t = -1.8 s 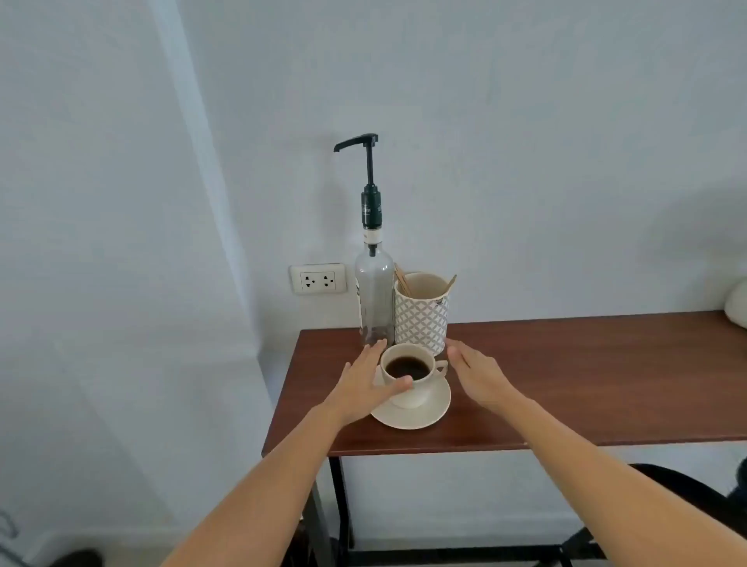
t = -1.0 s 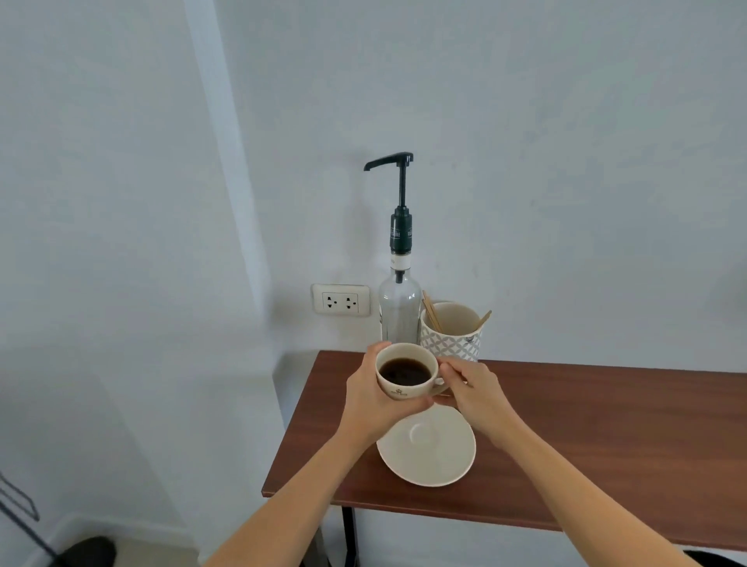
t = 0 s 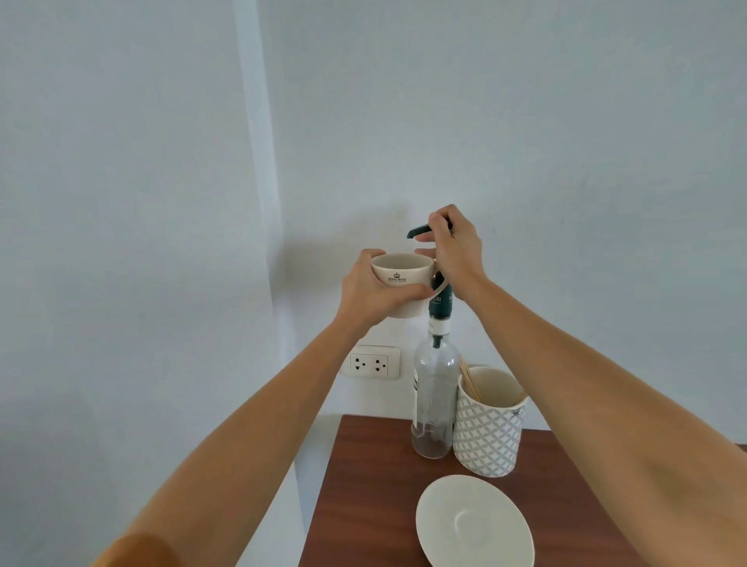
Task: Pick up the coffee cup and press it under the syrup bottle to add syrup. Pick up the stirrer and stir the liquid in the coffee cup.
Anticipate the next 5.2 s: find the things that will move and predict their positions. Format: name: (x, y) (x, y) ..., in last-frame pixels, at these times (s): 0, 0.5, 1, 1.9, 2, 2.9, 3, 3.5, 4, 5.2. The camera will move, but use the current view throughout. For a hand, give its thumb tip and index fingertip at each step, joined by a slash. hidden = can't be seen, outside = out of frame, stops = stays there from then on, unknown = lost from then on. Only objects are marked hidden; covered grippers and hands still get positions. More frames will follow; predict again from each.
white coffee cup: (403, 282) (405, 283) (405, 280) (407, 288) (408, 287) (436, 350) (445, 375) (475, 479) (478, 509) (475, 511)
left hand: (430, 288)/(390, 256) (432, 288)/(392, 257) (432, 284)/(391, 255) (434, 292)/(393, 262) (433, 292)/(392, 262) (473, 371)/(423, 323) (478, 403)/(431, 349) (495, 527)/(461, 448) (505, 557)/(469, 471) (505, 554)/(463, 468)
right hand: (438, 218)/(430, 229) (442, 229)/(431, 236) (439, 222)/(429, 230) (436, 238)/(425, 249) (436, 236)/(425, 245) (479, 317)/(449, 336) (486, 345)/(454, 358) (513, 447)/(482, 454) (511, 475)/(484, 480) (553, 328)/(554, 337)

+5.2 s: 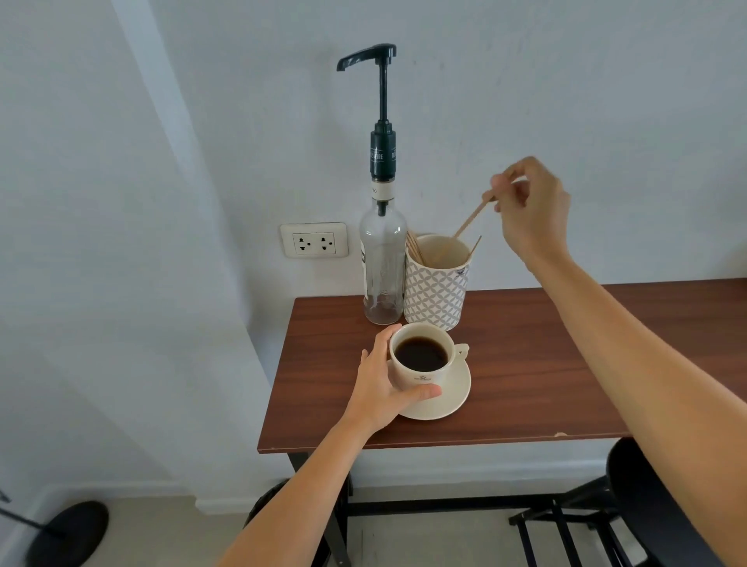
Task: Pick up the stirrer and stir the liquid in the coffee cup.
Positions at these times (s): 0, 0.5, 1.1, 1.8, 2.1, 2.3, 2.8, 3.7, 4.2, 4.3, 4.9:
wooden stirrer: (476, 213) (442, 330) (422, 314) (421, 318) (428, 324) (436, 308) (446, 320) (445, 315) (445, 316) (453, 306) (471, 314)
right hand: (501, 177)/(501, 187) (444, 304)/(440, 313) (420, 296)/(413, 302) (425, 296)/(414, 301) (432, 297)/(422, 303) (432, 288)/(424, 293) (444, 290)/(435, 298) (447, 292)/(440, 299) (451, 289)/(443, 295) (471, 275)/(461, 279) (489, 281)/(480, 287)

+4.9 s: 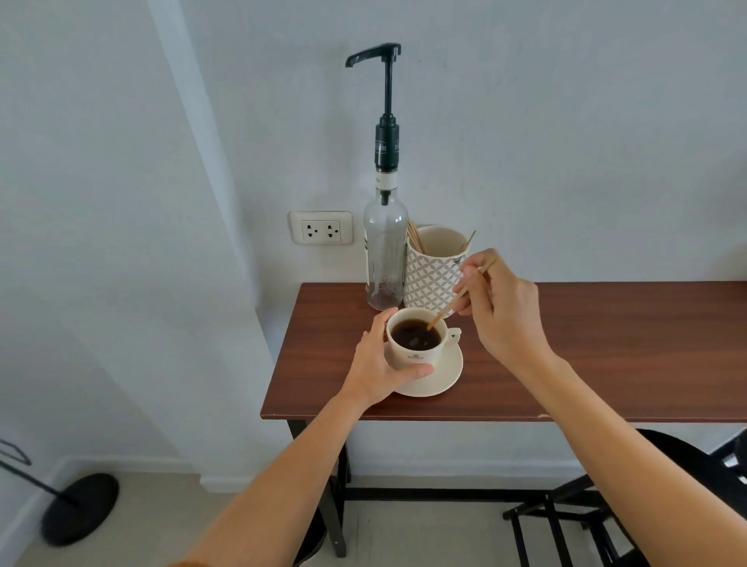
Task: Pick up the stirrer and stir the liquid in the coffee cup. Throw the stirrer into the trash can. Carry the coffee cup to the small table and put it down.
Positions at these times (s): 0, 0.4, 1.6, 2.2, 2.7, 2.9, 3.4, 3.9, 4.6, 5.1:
white coffee cup: (416, 338) (416, 338) (416, 338) (416, 338) (416, 338) (416, 338) (419, 363) (414, 388) outside hidden
white saucer: (423, 367) (423, 367) (423, 367) (423, 367) (423, 367) (423, 367) (418, 386) (417, 413) outside hidden
wooden stirrer: (460, 295) (478, 268) hidden hidden hidden hidden hidden hidden hidden hidden
left hand: (435, 369)/(408, 310) (343, 315)/(319, 286) (188, 345)/(178, 318) (225, 288)/(231, 276) (393, 371)/(373, 332) (394, 376)/(375, 340) (389, 395)/(380, 354) (381, 427)/(370, 378) outside unknown
right hand: (477, 264)/(470, 270) (519, 250)/(511, 252) (250, 415)/(253, 418) (263, 316)/(266, 321) (467, 361)/(469, 357) (448, 366)/(460, 361) (447, 402)/(452, 372) (443, 432)/(453, 392) outside/(252, 529) unknown

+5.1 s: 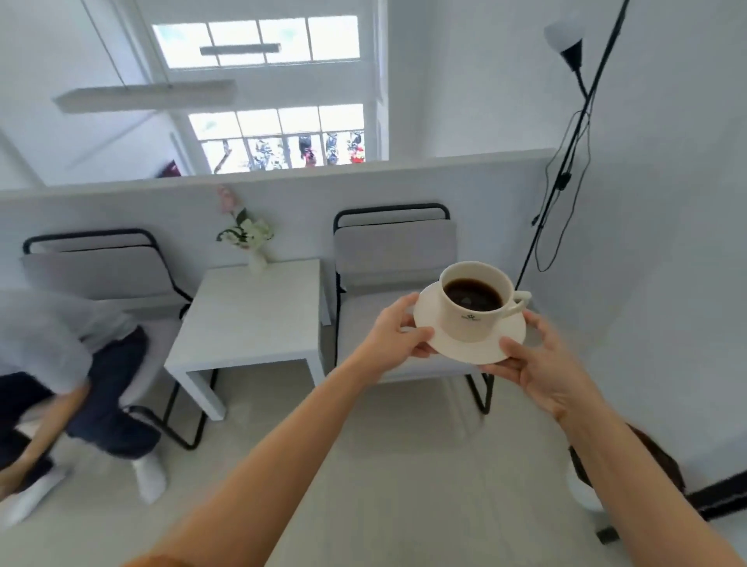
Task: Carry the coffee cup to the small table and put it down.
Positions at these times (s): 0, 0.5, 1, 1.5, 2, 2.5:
white coffee cup: (475, 300) (267, 283) (205, 259) (207, 265) (234, 301) (245, 320)
white saucer: (469, 326) (274, 305) (214, 277) (213, 276) (238, 308) (248, 327)
left hand: (430, 331)/(430, 299) (237, 320)/(232, 292) (187, 286)/(178, 268) (190, 282)/(189, 268) (223, 315)/(221, 304) (233, 334)/(232, 323)
right hand: (499, 345)/(508, 310) (295, 312)/(305, 282) (232, 277)/(239, 257) (225, 281)/(235, 266) (246, 307)/(257, 298) (258, 327)/(267, 317)

